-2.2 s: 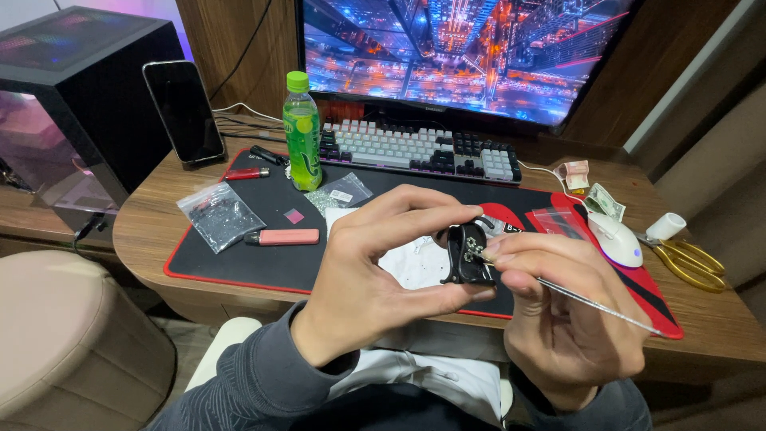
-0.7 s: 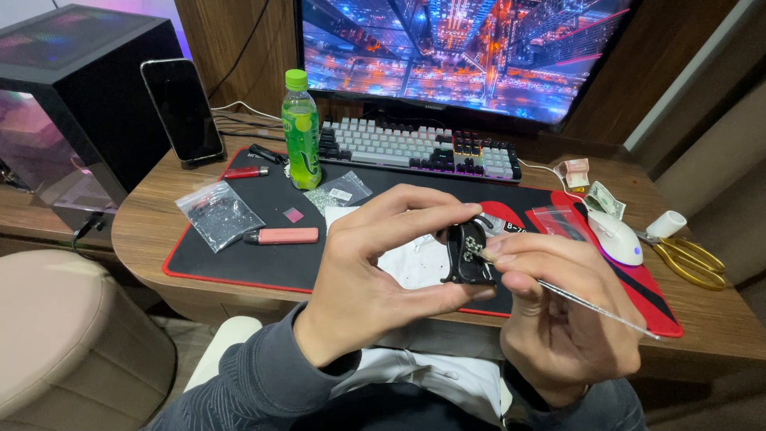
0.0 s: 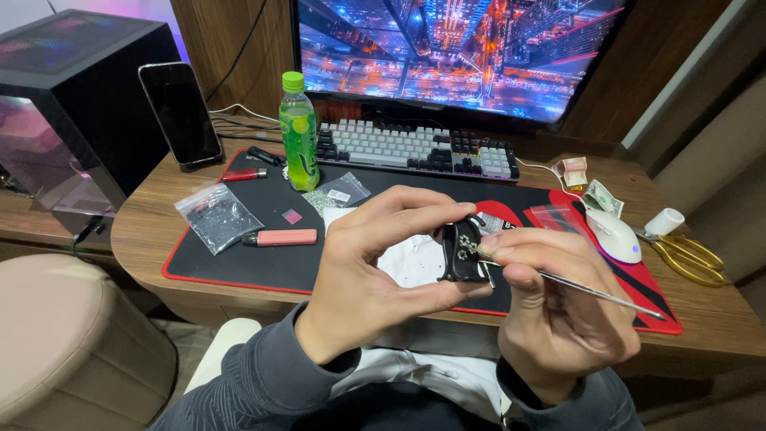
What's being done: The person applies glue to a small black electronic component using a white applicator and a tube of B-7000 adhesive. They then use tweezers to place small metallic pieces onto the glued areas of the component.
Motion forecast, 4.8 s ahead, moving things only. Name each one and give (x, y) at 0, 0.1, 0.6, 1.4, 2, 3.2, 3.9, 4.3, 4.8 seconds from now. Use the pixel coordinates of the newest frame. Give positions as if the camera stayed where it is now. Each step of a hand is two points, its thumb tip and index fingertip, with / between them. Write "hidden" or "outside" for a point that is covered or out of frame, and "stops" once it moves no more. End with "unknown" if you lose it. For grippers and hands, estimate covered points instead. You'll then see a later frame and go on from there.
small black component with silver decorations: (466, 250) (467, 250) (465, 251) (462, 255) (463, 253) (464, 261) (467, 271) stops
thin metal pick tool: (570, 285) (567, 287) (561, 289) (549, 316) (556, 309) (592, 285) (597, 279) (590, 289) (592, 286)
left hand: (481, 285)/(467, 209) (474, 283)/(465, 209) (472, 280)/(464, 209) (465, 280)/(463, 210) (468, 280)/(463, 210) (483, 304)/(475, 219) (476, 316)/(487, 230) (484, 316)/(483, 227) (483, 318)/(482, 228)
right hand: (520, 265)/(506, 259) (521, 264)/(506, 257) (510, 263)/(497, 260) (502, 288)/(498, 265) (507, 277)/(503, 266) (544, 265)/(525, 265) (541, 266)/(530, 269) (529, 277)/(519, 274) (532, 270)/(524, 269)

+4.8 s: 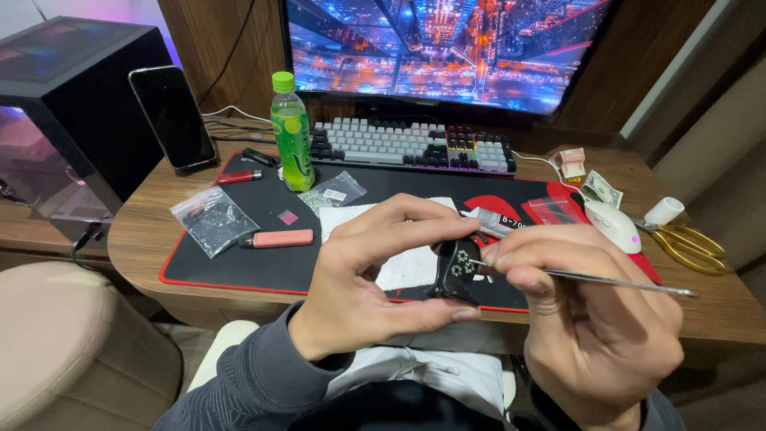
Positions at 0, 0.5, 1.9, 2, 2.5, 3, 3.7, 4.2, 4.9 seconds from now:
thin metal pick tool: (582, 278) (568, 264) (572, 259) (568, 261) (558, 261) (568, 269) (561, 278) (567, 285) (571, 290)
right hand: (521, 264)/(514, 263) (517, 256)/(508, 268) (515, 257)/(507, 266) (516, 256)/(507, 268) (502, 259)/(497, 271) (512, 259)/(506, 270) (508, 259)/(499, 267) (511, 266)/(503, 271) (518, 276)/(506, 271)

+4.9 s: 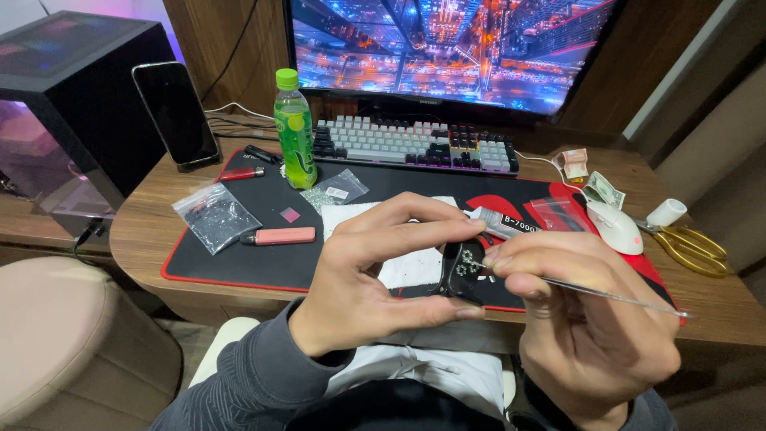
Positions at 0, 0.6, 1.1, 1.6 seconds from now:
thin metal pick tool: (578, 289) (567, 278) (572, 287) (567, 271)
right hand: (526, 274)/(512, 269) (516, 265)/(506, 270) (519, 272)/(507, 270) (513, 261)/(504, 267)

